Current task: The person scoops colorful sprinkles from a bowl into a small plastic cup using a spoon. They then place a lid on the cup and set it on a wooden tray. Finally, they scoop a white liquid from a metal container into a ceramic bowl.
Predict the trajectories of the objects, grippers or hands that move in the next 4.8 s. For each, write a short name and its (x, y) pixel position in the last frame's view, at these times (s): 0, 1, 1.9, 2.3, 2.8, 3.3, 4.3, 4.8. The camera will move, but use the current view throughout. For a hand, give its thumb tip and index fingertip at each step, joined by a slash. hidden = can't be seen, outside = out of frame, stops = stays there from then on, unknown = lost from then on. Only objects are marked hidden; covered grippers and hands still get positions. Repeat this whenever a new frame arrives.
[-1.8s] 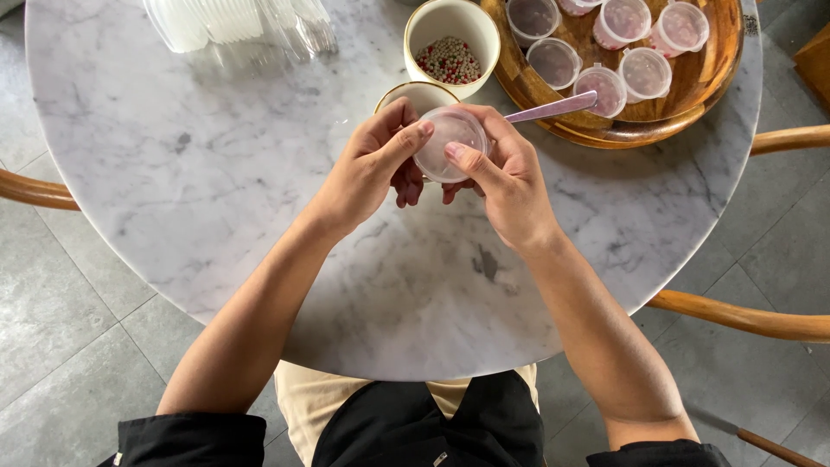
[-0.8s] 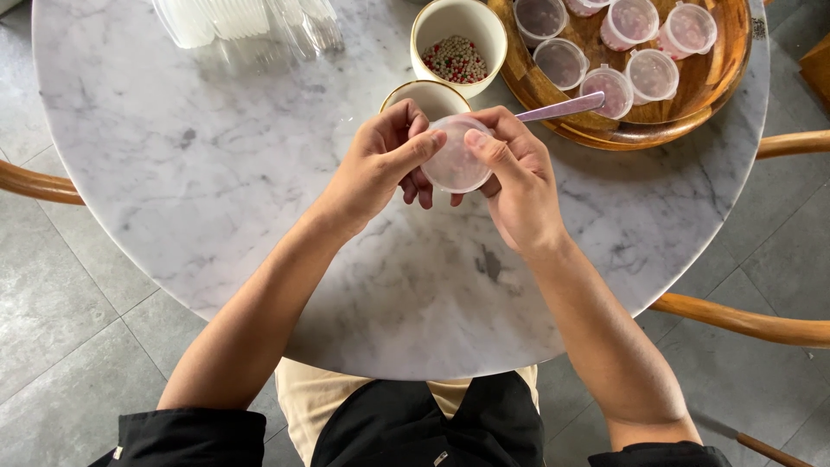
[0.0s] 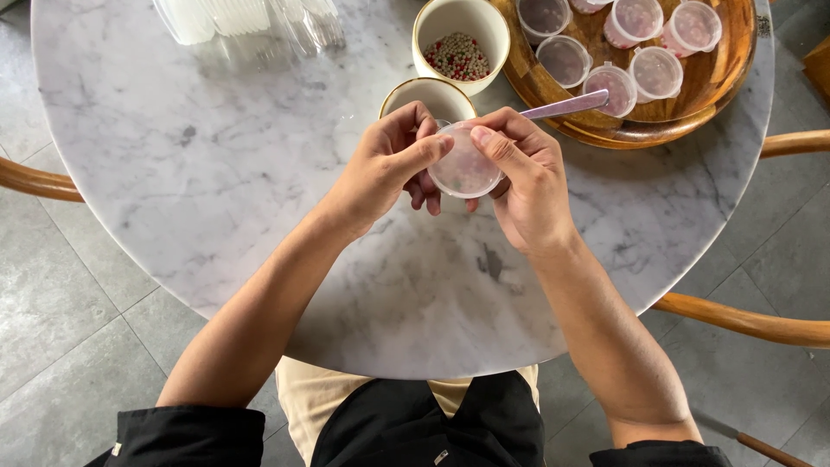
small lidded plastic cup: (466, 160) (458, 159) (463, 172) (461, 165) (455, 147) (460, 146) (459, 148) (447, 150)
left hand: (450, 142)/(429, 150) (444, 141)/(421, 147) (453, 151)/(422, 161) (450, 143)/(421, 157) (437, 118)/(436, 131) (447, 146)/(439, 182) (443, 122)/(455, 176) (438, 124)/(440, 177)
right hand: (478, 129)/(465, 133) (453, 161)/(457, 133) (446, 201)/(456, 147) (443, 185)/(452, 142) (463, 142)/(452, 120) (483, 117)/(459, 110) (487, 117)/(456, 111) (476, 127)/(469, 157)

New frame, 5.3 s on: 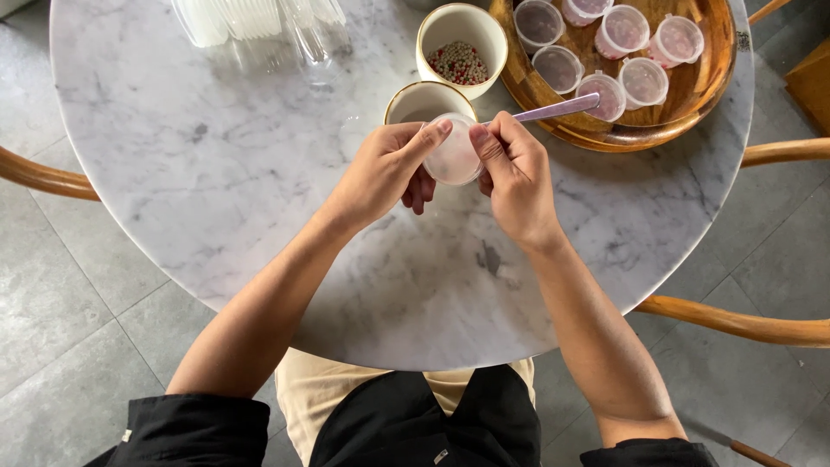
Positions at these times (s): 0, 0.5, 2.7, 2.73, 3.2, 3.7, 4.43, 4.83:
small lidded plastic cup: (453, 149) (444, 148) hidden hidden hidden outside stops
left hand: (447, 123)/(444, 171) (435, 112)/(426, 171) (386, 92)/(404, 116) (386, 93)/(404, 116) (386, 91)/(405, 115) (385, 90)/(404, 116) (385, 87)/(401, 113) (381, 86)/(399, 110)
right hand: (480, 122)/(478, 162) (423, 190)/(456, 100) outside outside outside outside/(643, 6) (595, 99)/(655, 22) (688, 39)/(706, 18)

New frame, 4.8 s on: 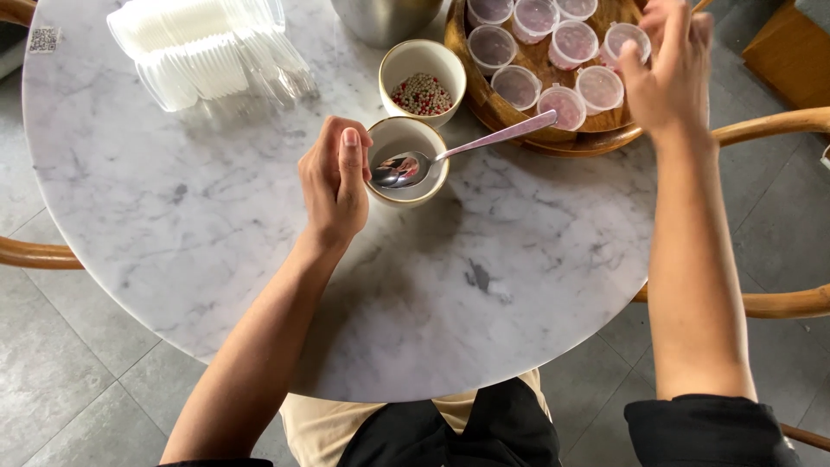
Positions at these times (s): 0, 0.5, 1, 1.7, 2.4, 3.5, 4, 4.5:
small lidded plastic cup: (515, 87) (515, 87) (515, 87) (515, 87) (515, 87) (531, 54) (533, 53) (551, 24)
small lidded plastic cup: (573, 44) (573, 44) (584, 34) (597, 38) (613, 43) stops
small lidded plastic cup: (534, 17) (534, 17) (534, 17) (552, 9) (591, 12) stops
left hand: (347, 134)/(369, 150) (345, 134)/(365, 151) (339, 130)/(361, 148) (330, 129)/(353, 148) (328, 128)/(352, 147) (339, 130)/(352, 142) (335, 128)/(351, 143) (329, 127)/(349, 141)
right hand: (634, 46)/(647, 25) (585, 4)/outside (564, 50)/(593, 5) (532, 15)/outside (535, 107)/(552, 52) (523, 96)/(537, 33) (505, 85)/(516, 30) (529, 114)/(555, 10)

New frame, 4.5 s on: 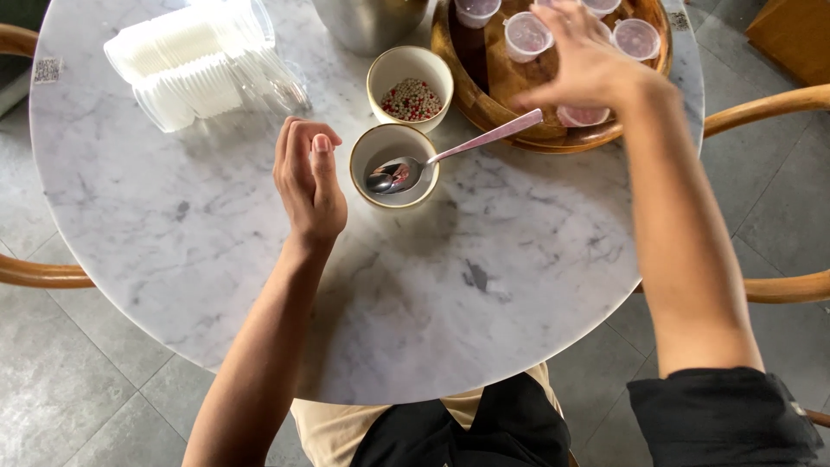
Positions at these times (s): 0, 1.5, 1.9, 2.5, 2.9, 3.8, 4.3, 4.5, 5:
metal spoon: (453, 150) (453, 150) (453, 150) (446, 125) (458, 134) (485, 91) (480, 83) (470, 90) (467, 92)
left hand: (314, 139)/(337, 150) (338, 133)/(346, 143) (369, 154)/(368, 123) (324, 132)/(343, 113) (307, 127)/(328, 118) (293, 30)/(305, 27) (409, 238)/(355, 130) (416, 225)/(358, 120) (414, 220)/(359, 125)
right hand: (515, 111)/(536, 6) (658, 1)/(650, 34) (559, 92)/(536, 78) (454, 120)/(447, 115) (462, 139)/(447, 140) (514, 56)/(500, 73) (524, 53)/(503, 66) (510, 62)/(489, 76) (504, 64)/(484, 77)

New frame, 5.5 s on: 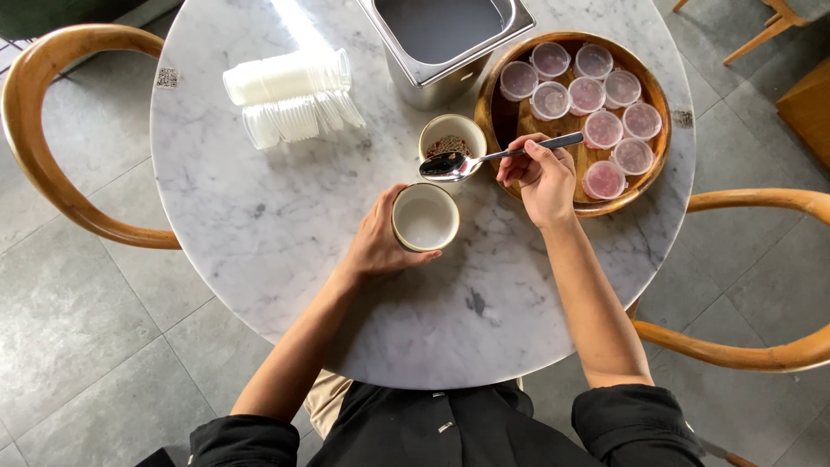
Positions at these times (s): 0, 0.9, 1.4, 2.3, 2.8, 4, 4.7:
metal spoon: (498, 154) (505, 7) (489, 14) outside (473, 3) outside outside
white gold-rimmed ceramic bowl: (425, 217) (377, 82) (365, 32) (381, 36) (393, 36) stops
left hand: (435, 257)/(405, 185) (406, 130)/(343, 41) (393, 74)/outside (412, 79)/outside (425, 77)/outside stops
right hand: (531, 142)/(515, 147) (549, 15)/(526, 6) (524, 9)/(506, 12) outside (517, 6)/outside outside (510, 5)/outside

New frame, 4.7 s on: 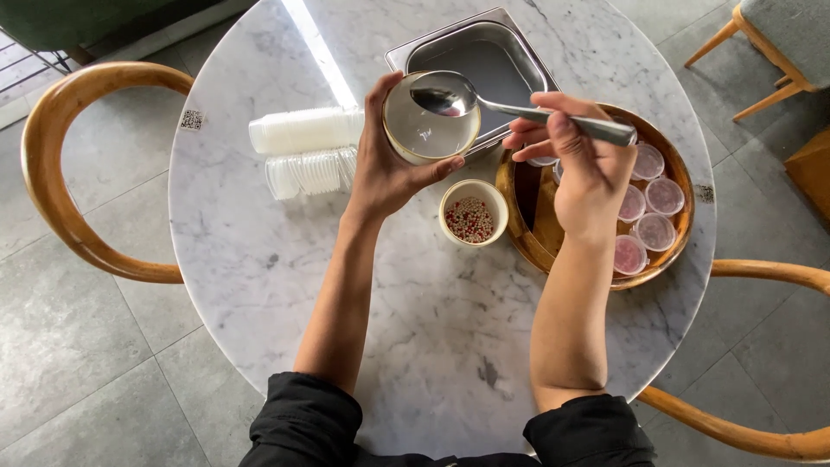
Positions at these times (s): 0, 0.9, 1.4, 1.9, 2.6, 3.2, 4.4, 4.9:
metal spoon: (516, 110) (536, 93) (568, 84) (552, 97) (543, 108) (500, 193) (480, 313) (490, 308)
white gold-rimmed ceramic bowl: (431, 115) (432, 117) (430, 117) (431, 117) (430, 122) (375, 202) (418, 304) (421, 304)
left hand: (461, 162)/(400, 77) (459, 161)/(399, 78) (459, 162)/(400, 79) (460, 162)/(398, 78) (463, 168)/(397, 81) (418, 230)/(332, 177) (455, 325)/(388, 291) (457, 325)/(394, 290)
right hand: (556, 114)/(535, 98) (569, 91)/(547, 91) (614, 91)/(592, 84) (607, 101)/(578, 98) (597, 108)/(567, 104) (543, 190)/(510, 186) (506, 303)/(486, 303) (513, 298)/(494, 301)

